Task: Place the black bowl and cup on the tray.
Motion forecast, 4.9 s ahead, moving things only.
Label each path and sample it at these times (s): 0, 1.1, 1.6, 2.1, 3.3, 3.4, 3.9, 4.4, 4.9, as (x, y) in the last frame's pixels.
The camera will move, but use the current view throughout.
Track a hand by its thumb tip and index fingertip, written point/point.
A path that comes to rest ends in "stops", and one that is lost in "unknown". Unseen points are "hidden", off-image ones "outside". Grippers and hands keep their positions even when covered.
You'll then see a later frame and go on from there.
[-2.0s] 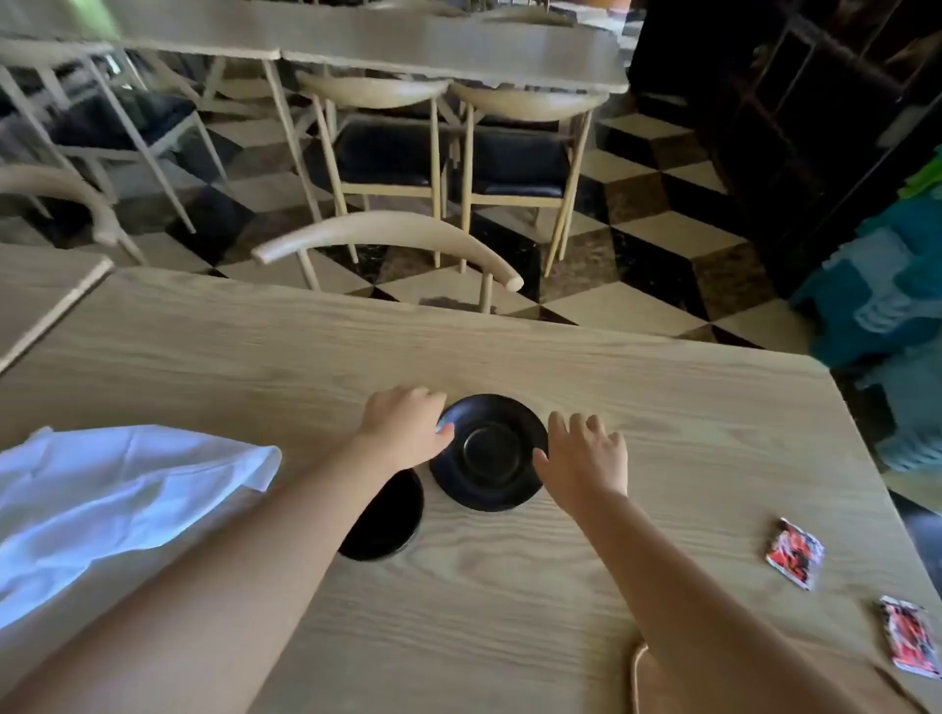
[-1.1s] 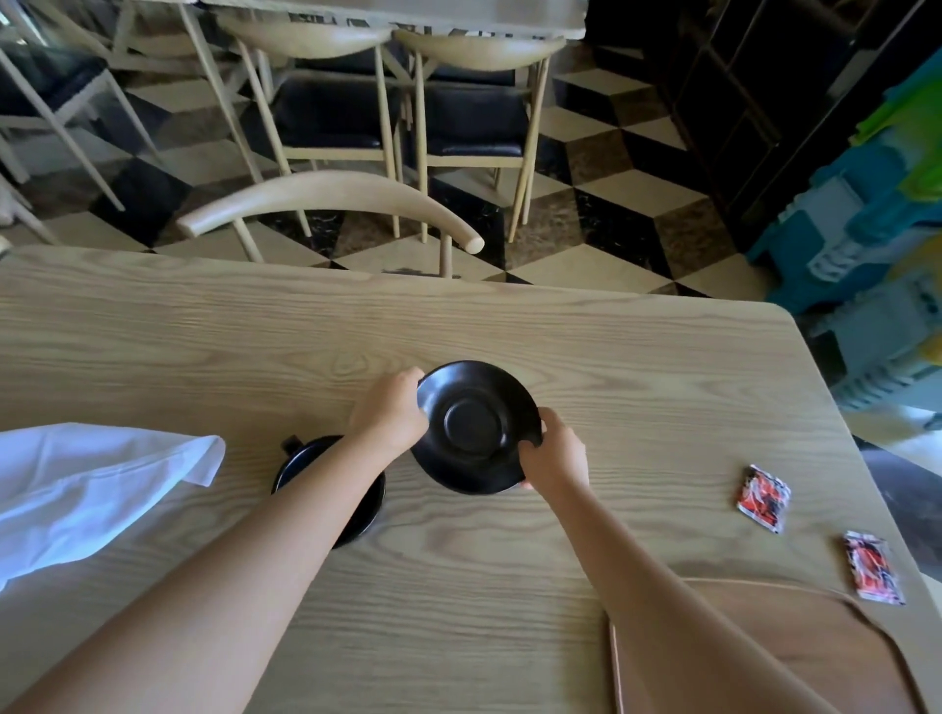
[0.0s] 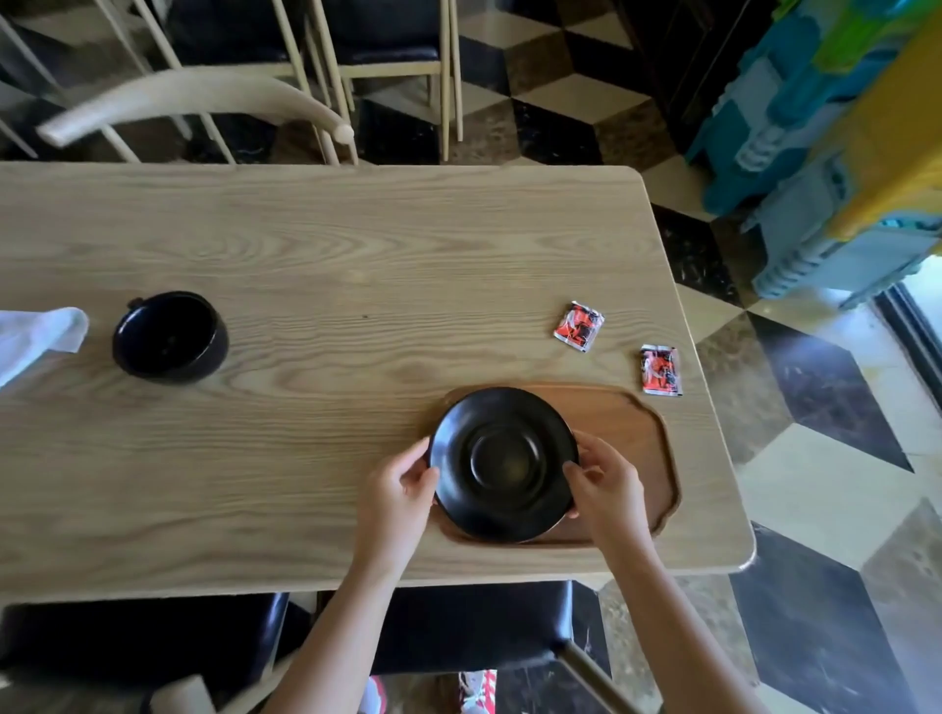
black cup: (171, 337) (171, 337) (171, 337) (171, 337) (183, 349) (192, 355) (219, 358) (450, 415) (491, 446)
left hand: (432, 470)/(427, 439) (419, 466)/(418, 446) (415, 445)/(411, 432) (249, 447)/(238, 438) (154, 364)/(156, 325) (142, 362)/(156, 341) (155, 373)/(162, 369) (382, 423)/(395, 418) (425, 443)/(435, 433)
right hand: (568, 467)/(558, 434) (562, 472)/(555, 442) (563, 442)/(579, 442) (376, 389)/(385, 351) (230, 335)/(218, 302) (233, 336)/(239, 307) (273, 357)/(267, 331) (502, 420)/(493, 393) (534, 453)/(532, 427)

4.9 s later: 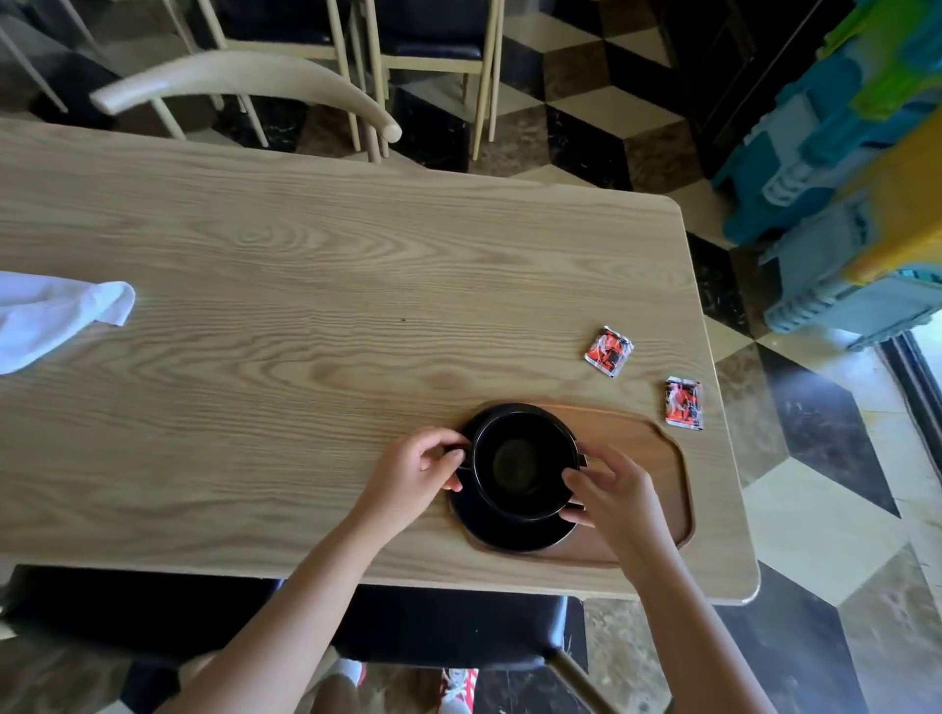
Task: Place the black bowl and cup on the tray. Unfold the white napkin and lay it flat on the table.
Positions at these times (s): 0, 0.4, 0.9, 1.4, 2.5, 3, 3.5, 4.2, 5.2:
white cloth napkin: (44, 314) (44, 314) (44, 314) (44, 314) (44, 314) (44, 314) (44, 314) outside outside
left hand: (460, 454)/(471, 446) (463, 457)/(475, 452) (465, 457)/(477, 455) (451, 459)/(428, 462) outside outside outside outside outside
right hand: (563, 474)/(564, 449) (565, 478)/(567, 456) (564, 476)/(567, 457) (538, 468)/(550, 484) outside outside outside outside outside

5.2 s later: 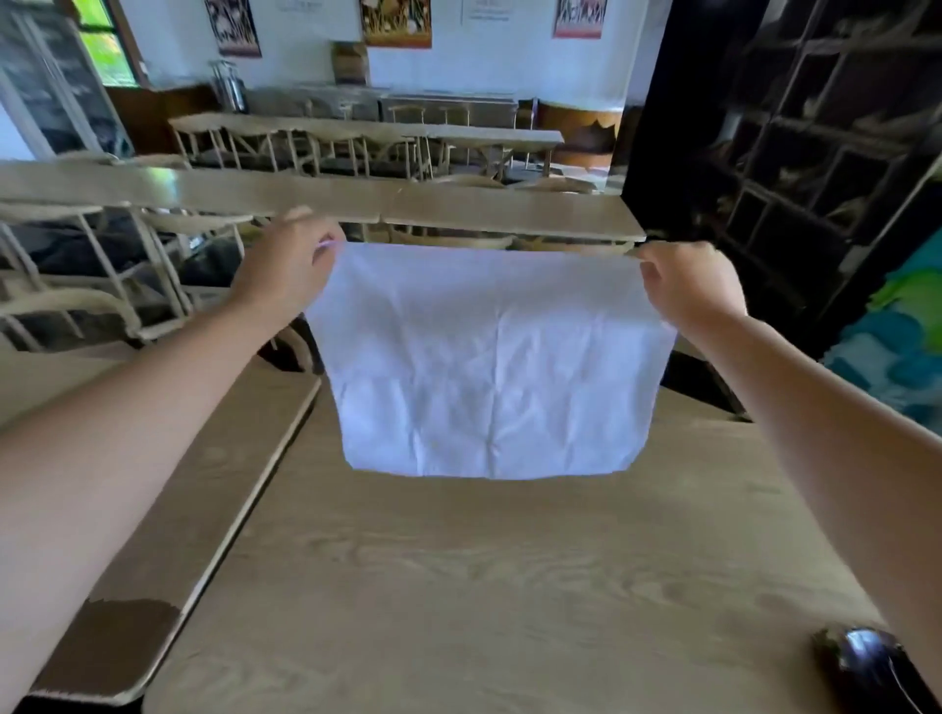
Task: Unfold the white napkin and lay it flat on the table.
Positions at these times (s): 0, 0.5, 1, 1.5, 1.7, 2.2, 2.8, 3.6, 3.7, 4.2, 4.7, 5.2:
white cloth napkin: (495, 361) (494, 467) (496, 563) (498, 572) stops
left hand: (324, 243)/(335, 247) (356, 479)/(357, 486) (353, 678)/(352, 689) (373, 687)/(370, 683) (462, 647)/(467, 606) (470, 664)/(463, 606) (477, 597)/(477, 554) (463, 532)/(456, 495) (493, 527)/(494, 497) (467, 500)/(454, 462) (443, 487)/(417, 449) outside/(405, 678)
right hand: (658, 260)/(649, 265) (643, 507)/(630, 502) outside/(615, 700) (629, 713)/(617, 702) (536, 664)/(535, 616) (557, 662)/(569, 613) (539, 614)/(553, 568) (551, 544)/(568, 511) (526, 521)/(530, 490) (571, 504)/(589, 476) (576, 494)/(598, 465) outside/(579, 694)

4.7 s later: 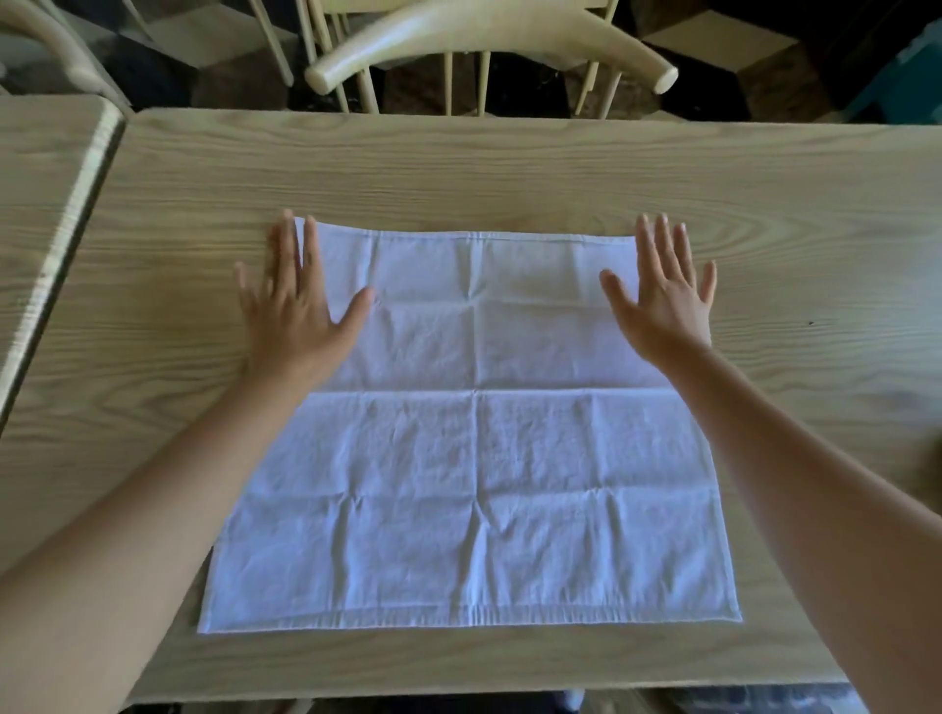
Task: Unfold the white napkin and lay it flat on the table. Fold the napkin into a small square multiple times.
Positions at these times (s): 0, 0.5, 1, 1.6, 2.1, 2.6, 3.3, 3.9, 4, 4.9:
white cloth napkin: (477, 409) (477, 409) (471, 447) (467, 473) (462, 539) (464, 476) (462, 459) stops
left hand: (367, 286)/(306, 219) (338, 692)/(344, 578) (289, 694)/(293, 687) outside/(297, 698) (230, 582)/(233, 576) (287, 401)/(296, 407) (290, 362)/(295, 365) (457, 418)/(457, 367) (433, 421)/(428, 362) (442, 507)/(439, 438)
right hand: (603, 272)/(643, 217) (619, 659)/(611, 568) (679, 676)/(666, 652) (692, 682)/(682, 674) (726, 541)/(722, 555) (637, 401)/(638, 398) (638, 358)/(634, 362) (483, 414)/(493, 358) (509, 414)/(528, 353) (495, 497)/(505, 429)

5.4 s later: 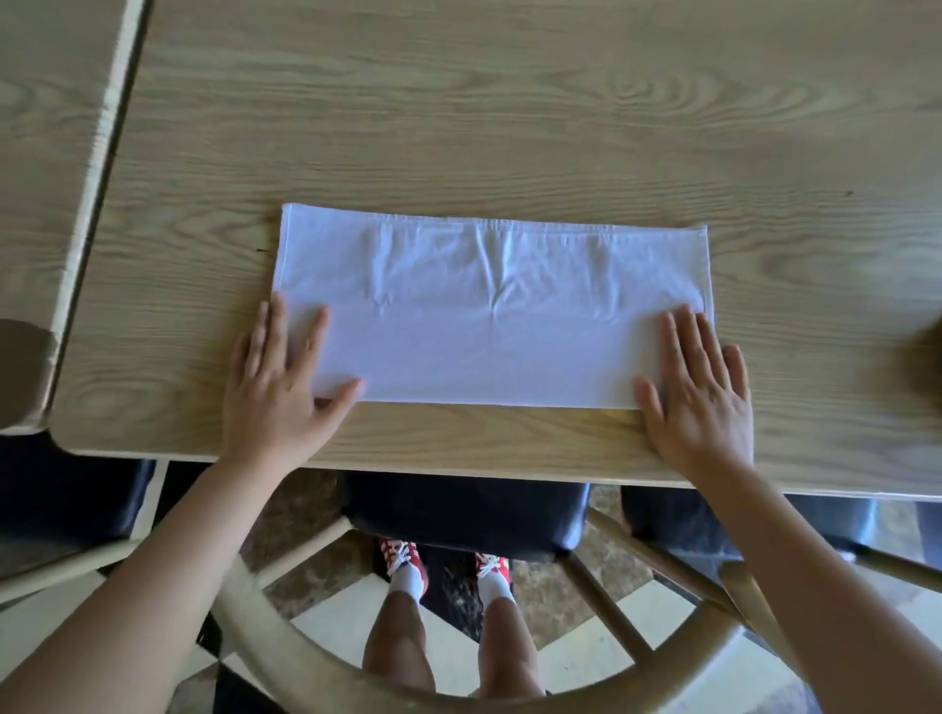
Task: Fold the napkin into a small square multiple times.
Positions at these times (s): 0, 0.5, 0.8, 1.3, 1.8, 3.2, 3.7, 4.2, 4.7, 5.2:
white cloth napkin: (493, 311) (493, 311) (485, 312) (460, 311) (447, 317) (393, 314) (380, 309) (457, 334) (483, 340) (483, 340)
left hand: (356, 381)/(319, 312) (551, 399)/(535, 316) (579, 411)/(560, 336) (620, 290)/(583, 314) (537, 294)/(558, 224) (268, 362)/(273, 362) (244, 364)/(252, 356) (327, 387)/(325, 377) (386, 305)/(371, 246) (463, 311)/(454, 252)
right hand: (643, 376)/(670, 318) (682, 364)/(733, 321) (706, 354)/(719, 351) (586, 327)/(581, 326) (535, 181)/(517, 177) (295, 224)/(296, 224) (274, 216)/(279, 221) (373, 234)/(388, 229) (505, 265)/(524, 206) (551, 307)/(575, 250)

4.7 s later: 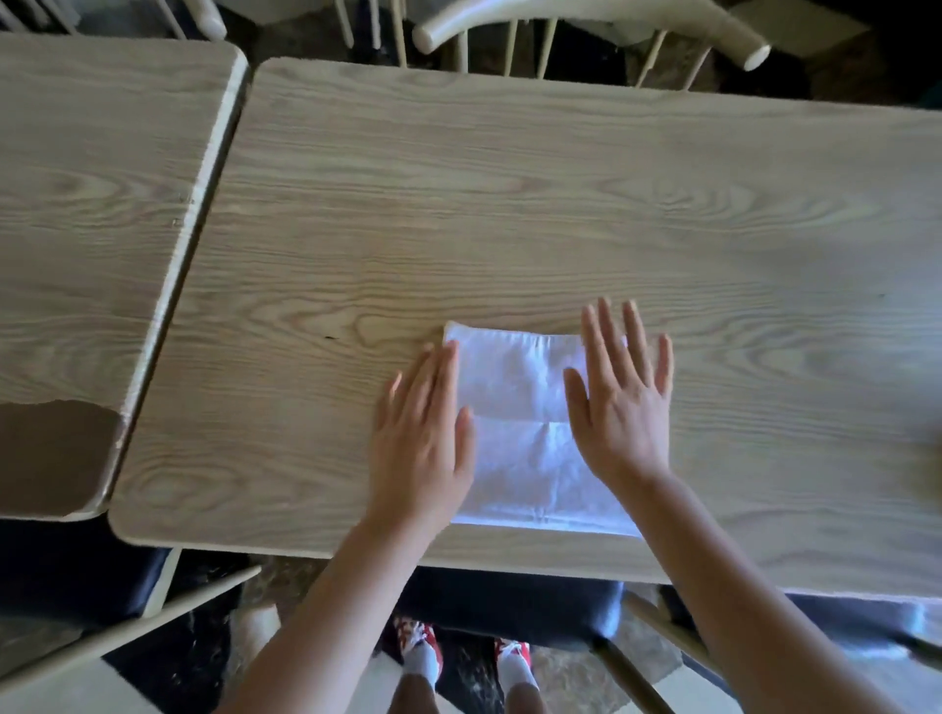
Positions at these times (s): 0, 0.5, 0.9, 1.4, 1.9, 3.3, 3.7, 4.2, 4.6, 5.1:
left hand: (463, 404)/(449, 346) (522, 400)/(512, 342) (549, 459)/(553, 400) (500, 492)/(487, 424) (478, 536)/(467, 442) (434, 453)/(427, 463) (433, 436)/(427, 444) (435, 438)/(420, 413) (521, 422)/(530, 362) (510, 426)/(510, 371)
right hand: (574, 365)/(590, 309) (609, 399)/(629, 343) (588, 469)/(601, 405) (620, 492)/(622, 431) (615, 504)/(625, 439) (655, 488)/(645, 492) (641, 467)/(644, 470) (641, 452)/(644, 461) (555, 425)/(558, 368) (575, 446)/(576, 380)

